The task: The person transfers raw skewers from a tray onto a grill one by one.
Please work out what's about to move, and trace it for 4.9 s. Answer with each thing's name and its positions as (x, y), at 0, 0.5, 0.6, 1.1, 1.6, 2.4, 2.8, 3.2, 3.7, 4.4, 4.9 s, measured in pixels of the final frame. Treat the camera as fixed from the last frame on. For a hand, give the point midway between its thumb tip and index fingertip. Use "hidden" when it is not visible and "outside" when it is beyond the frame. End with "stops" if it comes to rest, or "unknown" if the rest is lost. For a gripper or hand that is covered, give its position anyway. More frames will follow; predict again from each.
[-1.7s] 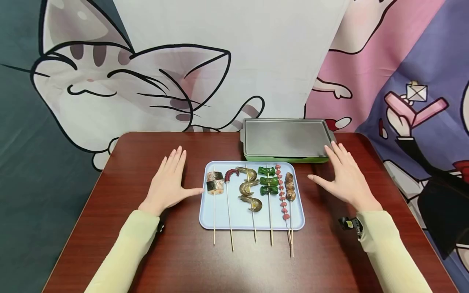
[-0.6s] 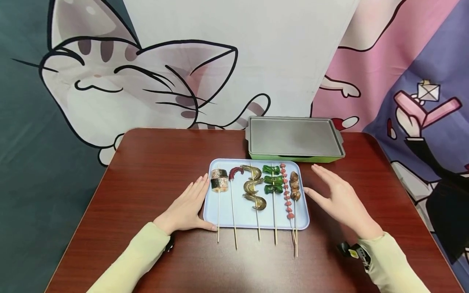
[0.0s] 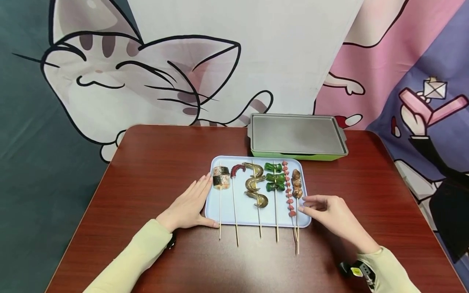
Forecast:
brown meat skewer: (298, 191) (297, 191) (297, 191) (296, 191) (299, 189) (313, 164) (330, 134) (335, 128) (335, 132) stops
right hand: (301, 205) (298, 212) (297, 212) (297, 211) (303, 211) (320, 191) (334, 159) (343, 147) (342, 148) (342, 144) (339, 141)

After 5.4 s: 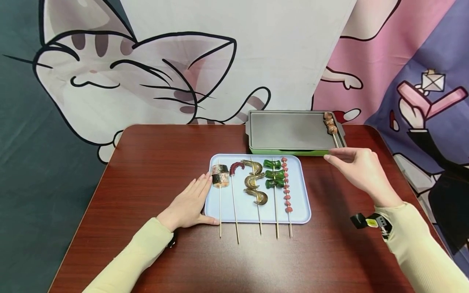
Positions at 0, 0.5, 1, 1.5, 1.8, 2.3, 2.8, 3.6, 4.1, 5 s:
small red sausage skewer: (287, 186) (287, 186) (287, 186) (287, 186) (287, 186) (286, 187) (288, 186) (294, 185) (299, 174) (330, 119)
right hand: (328, 156) (319, 172) (307, 197) (297, 215) (291, 219) (289, 224) (293, 223) (306, 225) (314, 215) (337, 158)

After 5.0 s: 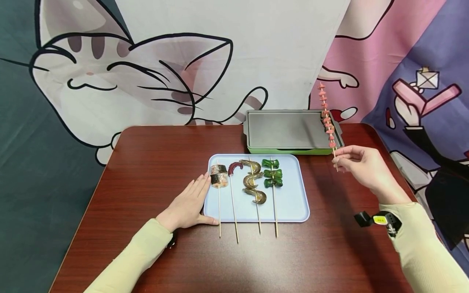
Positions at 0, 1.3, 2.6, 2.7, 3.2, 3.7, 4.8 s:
small red sausage skewer: (327, 118) (322, 133) stops
right hand: (334, 157) (334, 158) (329, 152) (326, 154) (312, 164) (291, 184) (274, 204)

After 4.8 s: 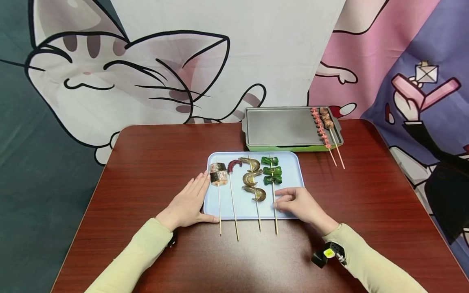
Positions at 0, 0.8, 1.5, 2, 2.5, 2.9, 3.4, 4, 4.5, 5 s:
green pepper skewer: (272, 176) (273, 175) (275, 175) (278, 173) (282, 167) (290, 151) (304, 126) (313, 116) (306, 123) (306, 124)
right hand: (274, 201) (277, 200) (282, 200) (286, 200) (292, 195) (299, 181) (310, 156) (317, 140) (311, 141) (312, 142)

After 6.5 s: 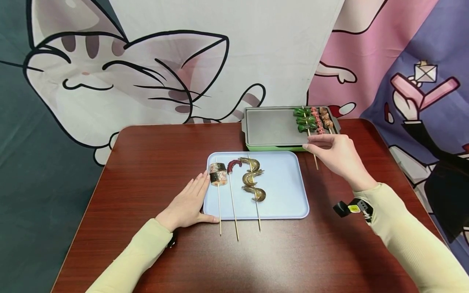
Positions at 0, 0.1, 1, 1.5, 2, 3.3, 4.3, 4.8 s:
right hand: (306, 143) (305, 145) (287, 171) (279, 185) (269, 205) (258, 218) (255, 217) (260, 218)

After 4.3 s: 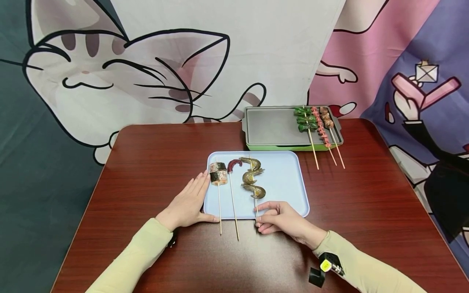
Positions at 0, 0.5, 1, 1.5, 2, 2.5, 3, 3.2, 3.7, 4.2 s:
shrimp skewer: (253, 178) (255, 178) (258, 175) (261, 167) (280, 133) (287, 124) stops
right hand: (256, 217) (260, 217) (266, 217) (272, 210) (286, 178) (292, 158) (293, 157) (294, 156) (294, 157) (301, 143)

